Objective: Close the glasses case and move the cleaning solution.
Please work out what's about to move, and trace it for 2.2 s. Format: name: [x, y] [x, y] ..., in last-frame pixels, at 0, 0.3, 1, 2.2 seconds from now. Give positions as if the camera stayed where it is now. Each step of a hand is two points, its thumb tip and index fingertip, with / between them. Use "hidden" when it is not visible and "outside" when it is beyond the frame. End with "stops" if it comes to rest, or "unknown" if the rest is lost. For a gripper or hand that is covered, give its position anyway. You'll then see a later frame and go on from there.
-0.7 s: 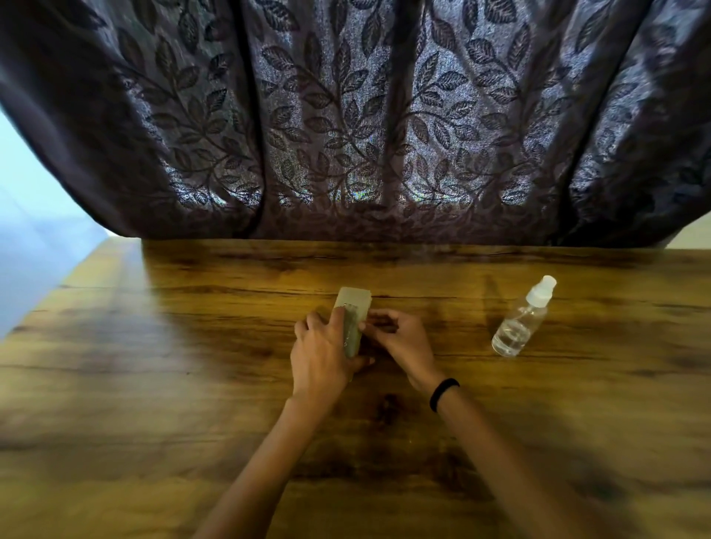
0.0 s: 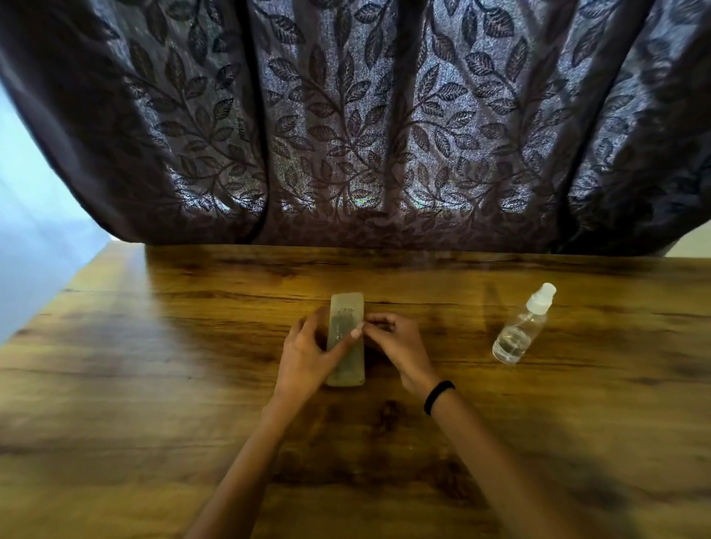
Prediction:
clear spray bottle with white cap: [522, 327] [522, 327] [522, 327] [380, 272]
left hand: [359, 334]/[326, 302] [355, 325]/[324, 293] [519, 333]/[517, 292] [386, 278]/[376, 264]
right hand: [360, 320]/[365, 313] [368, 318]/[373, 313] [556, 293]/[567, 285] [405, 255]/[381, 255]

